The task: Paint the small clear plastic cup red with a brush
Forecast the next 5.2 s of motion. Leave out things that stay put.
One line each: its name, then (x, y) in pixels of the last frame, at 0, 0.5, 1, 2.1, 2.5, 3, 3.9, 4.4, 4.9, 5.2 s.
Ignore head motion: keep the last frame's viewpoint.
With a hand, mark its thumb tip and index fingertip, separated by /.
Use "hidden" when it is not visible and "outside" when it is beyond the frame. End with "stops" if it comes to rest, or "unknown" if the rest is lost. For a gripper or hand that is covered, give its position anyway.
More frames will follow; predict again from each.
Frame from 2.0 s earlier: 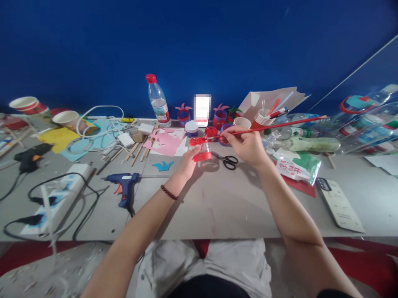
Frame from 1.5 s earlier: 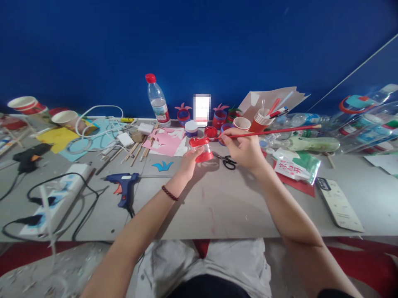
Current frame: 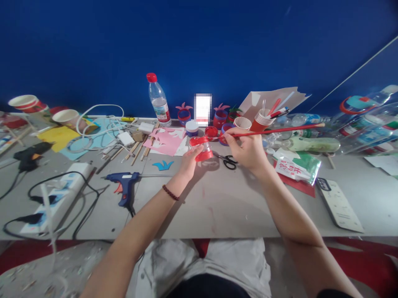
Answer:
long red paintbrush: (264, 132) (249, 154) (253, 148) (257, 146) (242, 158) (237, 160) (269, 132) (248, 134) (264, 129) (262, 134)
left hand: (204, 144)/(205, 147) (207, 145)/(205, 150) (208, 146)/(205, 151) (198, 144)/(204, 142) (194, 146)/(207, 141) (198, 144)/(208, 141) (203, 143)/(204, 148) stops
right hand: (227, 135)/(222, 141) (215, 145)/(210, 149) (214, 145)/(208, 148) (226, 131)/(219, 133) (211, 144)/(214, 135) (208, 145)/(214, 137) (230, 126)/(221, 128) (220, 136)/(214, 140) (225, 131)/(221, 138) (224, 135)/(218, 141)

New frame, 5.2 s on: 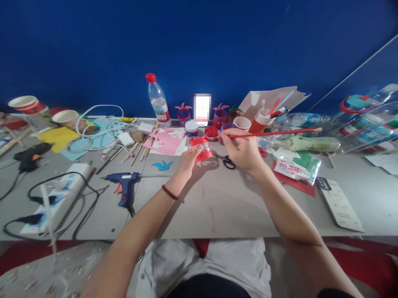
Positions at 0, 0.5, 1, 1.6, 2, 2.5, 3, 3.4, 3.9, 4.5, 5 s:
long red paintbrush: (261, 134) (238, 167) (246, 152) (257, 139) (240, 160) (245, 160) (254, 143) (269, 134) (255, 135) (263, 133) (252, 136)
left hand: (204, 144)/(204, 148) (205, 149)/(200, 156) (205, 146)/(204, 149) (204, 144)/(204, 147) (205, 147)/(204, 150) (205, 148)/(203, 153) (206, 146)/(205, 148) stops
right hand: (223, 135)/(218, 141) (207, 154)/(199, 155) (212, 146)/(205, 150) (224, 136)/(219, 141) (213, 146)/(206, 148) (210, 150)/(200, 151) (217, 140)/(211, 145) (224, 135)/(219, 141) (219, 137)/(214, 143) (223, 135)/(217, 140) (216, 139)/(211, 144)

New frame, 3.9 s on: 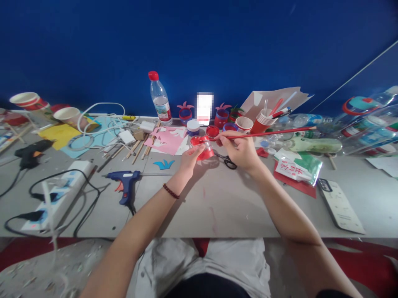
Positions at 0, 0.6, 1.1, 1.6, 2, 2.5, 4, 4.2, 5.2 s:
long red paintbrush: (257, 135) (266, 133) (255, 136) (274, 124) (294, 122) (289, 123) (243, 163) (243, 173) (262, 138)
left hand: (206, 144)/(206, 147) (206, 145)/(206, 149) (207, 145)/(207, 148) (204, 143)/(206, 146) (195, 143)/(205, 140) (202, 148)/(210, 145) (207, 146)/(204, 151) (207, 149)/(201, 155) (205, 144)/(206, 148)
right hand: (221, 136)/(216, 143) (225, 134)/(219, 139) (219, 138)/(213, 143) (232, 129)/(228, 137) (242, 123)/(236, 128) (236, 127)/(231, 131) (215, 148)/(210, 150) (211, 155)/(202, 156) (227, 136)/(222, 141)

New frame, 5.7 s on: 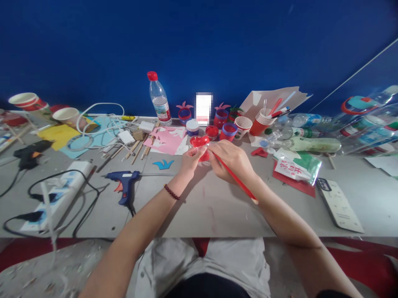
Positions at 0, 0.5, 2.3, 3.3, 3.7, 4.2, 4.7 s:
small clear plastic cup with red bands: (201, 147) (200, 145) hidden (203, 148) (198, 145) (194, 145) (193, 143)
long red paintbrush: (233, 176) (234, 176) (232, 174) (275, 134) (280, 135) (297, 128) (298, 121)
right hand: (211, 153)/(206, 154) (206, 157)/(196, 157) (204, 156)/(197, 158) (234, 132)/(228, 138) (239, 127)/(233, 132) (241, 125)/(235, 129) (242, 123)/(237, 127)

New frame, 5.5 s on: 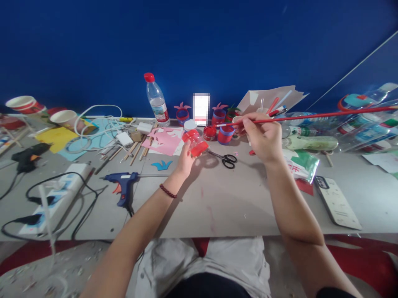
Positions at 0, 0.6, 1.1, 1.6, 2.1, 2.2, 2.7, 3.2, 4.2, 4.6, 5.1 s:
small clear plastic cup with red bands: (195, 143) (202, 146) (228, 156) (257, 145) (253, 142) (253, 142) (251, 144) (249, 139) stops
long red paintbrush: (298, 118) (304, 115) (331, 104) (354, 96) (364, 95) (365, 94) (354, 96) (293, 106) (269, 116) stops
purple and red painted cup: (226, 134) (226, 134) (226, 134) (226, 134) (226, 134) (226, 134) (226, 134) (226, 134) (226, 133) (221, 137) (215, 143)
left hand: (189, 139)/(198, 139) (207, 151)/(202, 145) (228, 165)/(220, 156) (257, 155)/(248, 143) (252, 150)/(239, 139) (250, 149)/(238, 139) (249, 151)/(236, 144) (231, 145)/(224, 141) (223, 127)/(222, 129) (212, 123)/(209, 126) (208, 128)/(204, 135)
right hand: (243, 119)/(237, 124) (252, 112)/(245, 119) (296, 97)/(288, 104) (322, 88)/(309, 91) (332, 83)/(316, 89) (332, 84)/(318, 89) (315, 88)/(302, 93) (264, 110)/(265, 111) (281, 105)/(288, 100) (239, 144)/(244, 102) (221, 158)/(212, 122)

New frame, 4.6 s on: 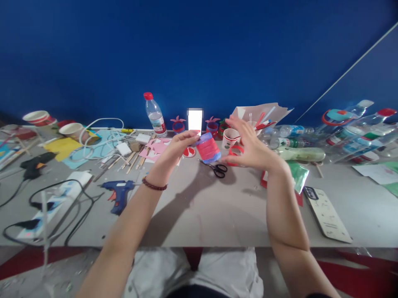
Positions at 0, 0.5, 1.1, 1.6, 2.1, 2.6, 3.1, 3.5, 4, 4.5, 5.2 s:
purple and red painted cup: (208, 149) (203, 154) (199, 148) (198, 149) (211, 138) (197, 150) (197, 150) (209, 140) (208, 142) (191, 157) (190, 161)
left hand: (200, 136)/(199, 138) (196, 141)/(193, 147) (207, 150)/(200, 132) (207, 150)/(198, 130) (171, 125)/(196, 128) (205, 145)/(204, 139) (204, 145)/(204, 140) (164, 125)/(196, 126) (178, 128)/(192, 127) (163, 126)/(163, 127) (185, 150)/(183, 141)
right hand: (224, 155)/(226, 119) (209, 168)/(200, 135) (204, 159)/(196, 132) (203, 159)/(196, 134) (209, 156)/(215, 120) (201, 161)/(194, 134) (200, 162)/(194, 133) (209, 159)/(214, 121) (212, 158)/(214, 125) (195, 168)/(192, 148) (191, 170)/(191, 155)

